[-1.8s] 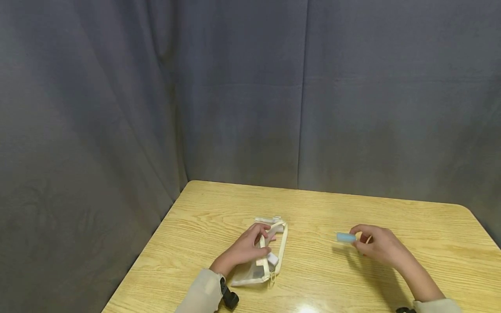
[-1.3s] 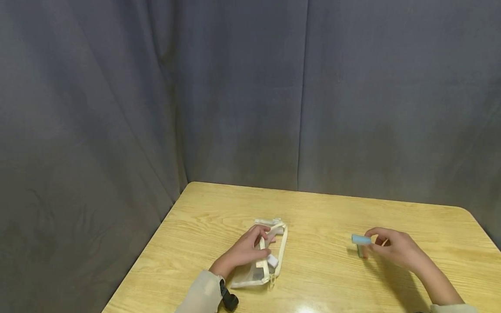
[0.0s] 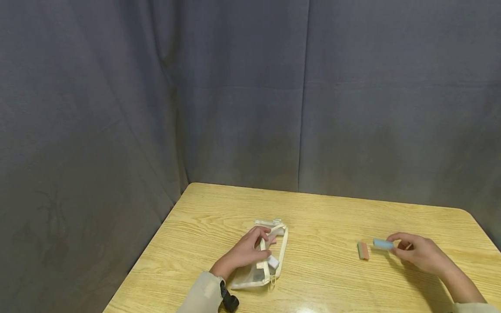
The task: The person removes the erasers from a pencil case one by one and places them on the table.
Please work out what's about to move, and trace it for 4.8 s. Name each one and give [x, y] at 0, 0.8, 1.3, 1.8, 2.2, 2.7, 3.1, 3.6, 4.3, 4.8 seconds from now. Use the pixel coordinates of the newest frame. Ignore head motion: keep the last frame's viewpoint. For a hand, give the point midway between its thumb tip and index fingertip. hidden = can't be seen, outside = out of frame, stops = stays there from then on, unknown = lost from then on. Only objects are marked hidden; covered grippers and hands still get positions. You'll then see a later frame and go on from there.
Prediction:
right hand: [381, 241] [381, 244] [380, 245] [380, 245] [379, 243] [369, 235] [344, 239] [320, 242] [295, 247] [278, 252]

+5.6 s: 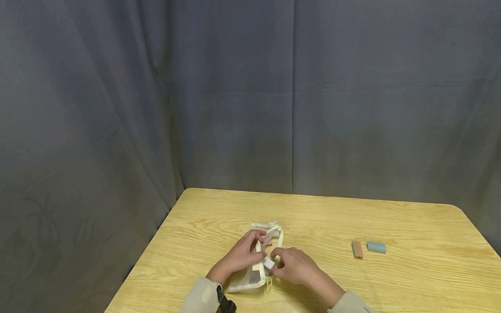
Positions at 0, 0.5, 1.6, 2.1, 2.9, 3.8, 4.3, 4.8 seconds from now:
white eraser: [268, 263] [268, 262] [269, 261] [271, 259] [279, 254] [297, 246] [305, 247] [315, 248]
right hand: [270, 260] [268, 263] [274, 260] [276, 256] [284, 251] [301, 245] [309, 245] [318, 245]

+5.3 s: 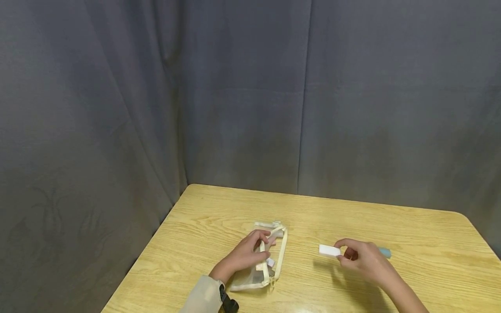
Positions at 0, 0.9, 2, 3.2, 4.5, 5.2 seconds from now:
white eraser: [330, 250] [355, 252] [381, 258] [383, 262] stops
right hand: [331, 248] [355, 249] [380, 254] [383, 257] [381, 257] [379, 252]

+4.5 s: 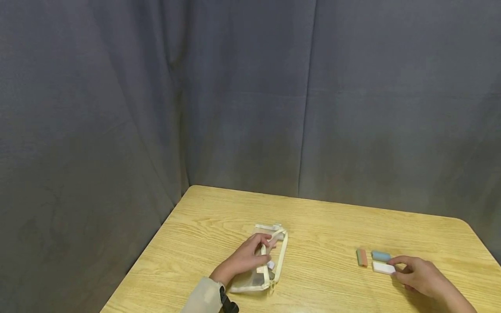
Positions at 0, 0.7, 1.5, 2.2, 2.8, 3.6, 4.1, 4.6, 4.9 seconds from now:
right hand: [382, 262] [379, 257] [371, 254] [357, 261] [347, 261] [332, 262] [323, 260] [315, 258] [309, 259]

